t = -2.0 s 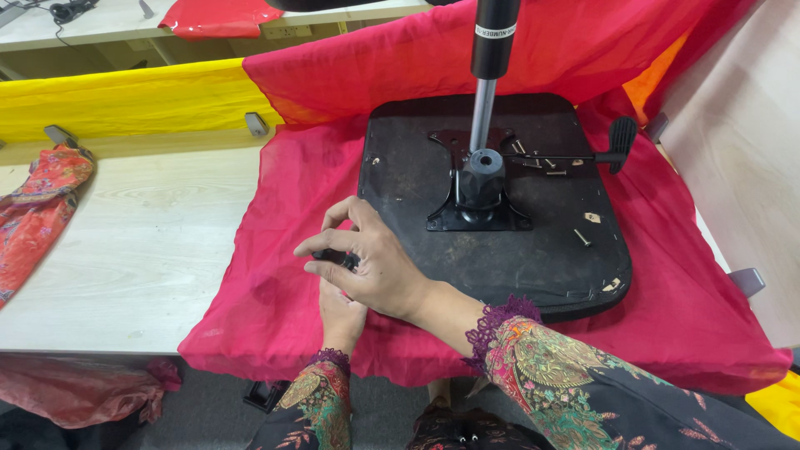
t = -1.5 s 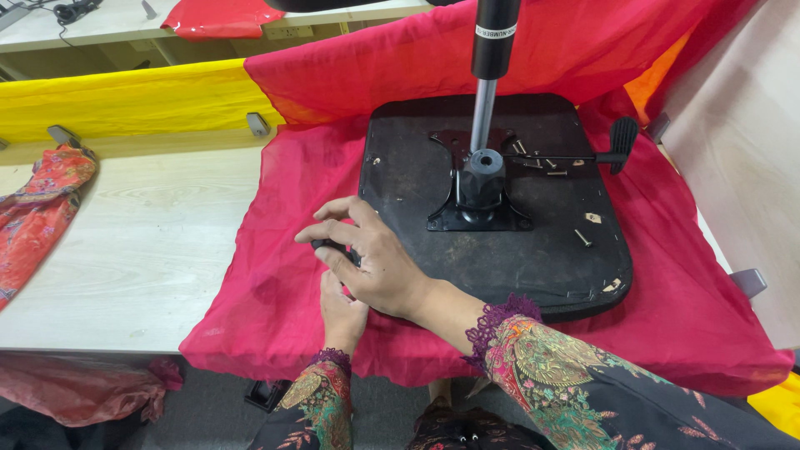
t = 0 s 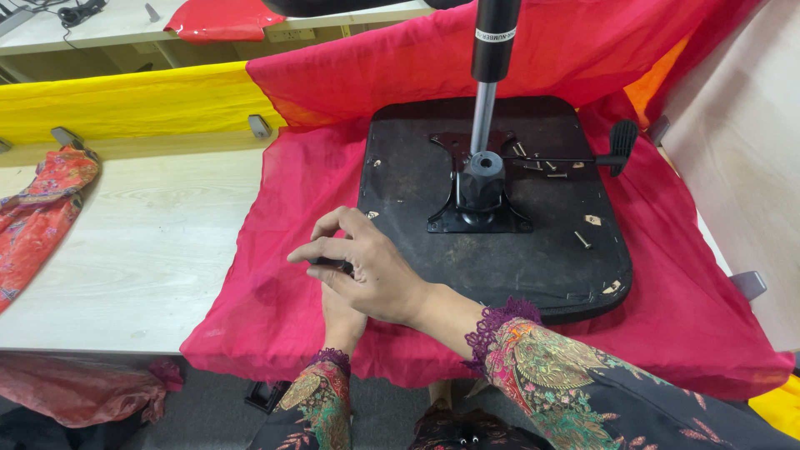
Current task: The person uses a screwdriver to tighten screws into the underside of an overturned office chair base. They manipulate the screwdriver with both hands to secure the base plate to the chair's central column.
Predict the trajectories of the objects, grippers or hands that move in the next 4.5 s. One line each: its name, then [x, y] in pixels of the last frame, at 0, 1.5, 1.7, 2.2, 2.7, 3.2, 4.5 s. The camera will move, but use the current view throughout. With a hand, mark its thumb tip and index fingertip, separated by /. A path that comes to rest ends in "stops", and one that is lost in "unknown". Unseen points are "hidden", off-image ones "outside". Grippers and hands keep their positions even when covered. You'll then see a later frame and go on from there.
right hand: [317, 276]/[297, 259] [322, 264]/[298, 247] [309, 273]/[307, 249] [318, 260]/[294, 246] [325, 262]/[297, 248] [315, 272]/[297, 256] [311, 273]/[300, 255]

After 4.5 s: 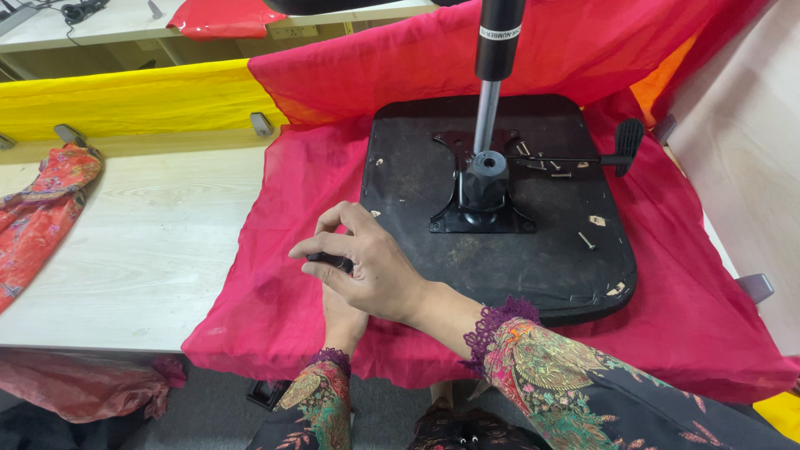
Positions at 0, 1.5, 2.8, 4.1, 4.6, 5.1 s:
black-handled screwdriver: [332, 261] [325, 271] [329, 250] [622, 197] [602, 217] [575, 208]
right hand: [310, 273]/[299, 256] [313, 278]/[286, 270] [334, 273]/[294, 259] [684, 202]/[707, 201] [612, 230]/[639, 236] [565, 232]/[589, 220]

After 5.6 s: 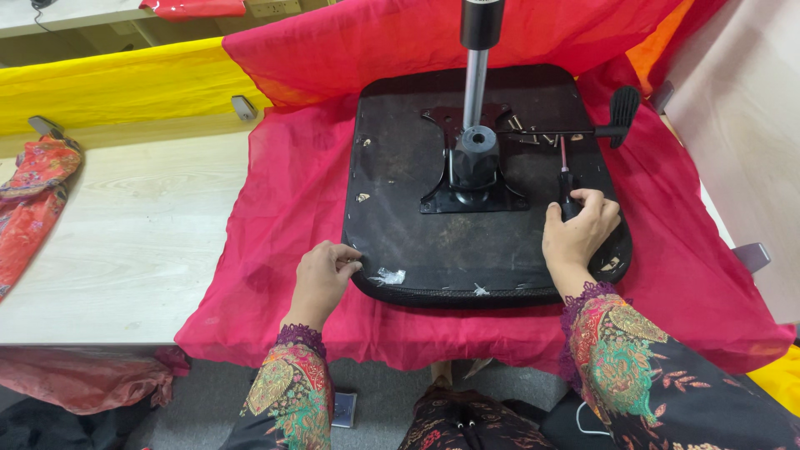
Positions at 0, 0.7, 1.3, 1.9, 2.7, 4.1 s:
small metal screw: hidden hidden [356, 265] [358, 267] [386, 213] [569, 131]
left hand: [356, 265]/[355, 254] [353, 266]/[355, 257] [349, 264]/[358, 257] [353, 268]/[358, 257] [381, 200]/[391, 203] [447, 152]/[445, 146]
right hand: [554, 205]/[576, 193] [549, 209]/[569, 198] [550, 208]/[570, 197] [552, 207]/[570, 197] [568, 191]/[589, 185] [580, 132]/[580, 126]

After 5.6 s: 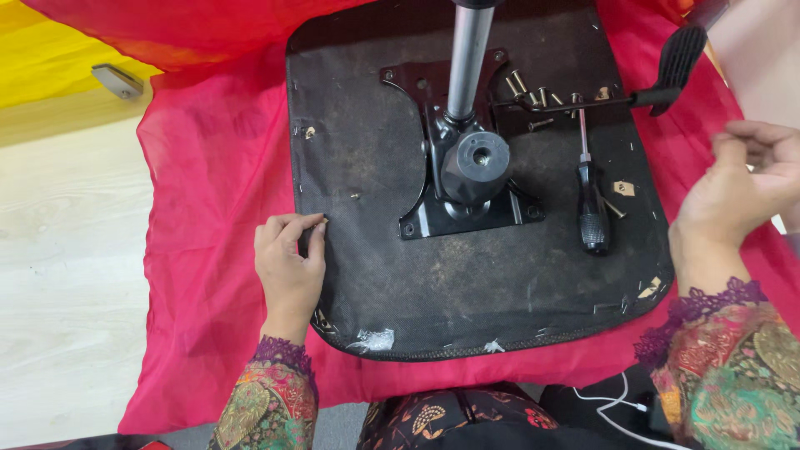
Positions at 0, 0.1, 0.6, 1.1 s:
right hand: [722, 142]/[737, 123] [722, 149]/[733, 137] [587, 192]/[602, 194] [548, 196]/[589, 162]

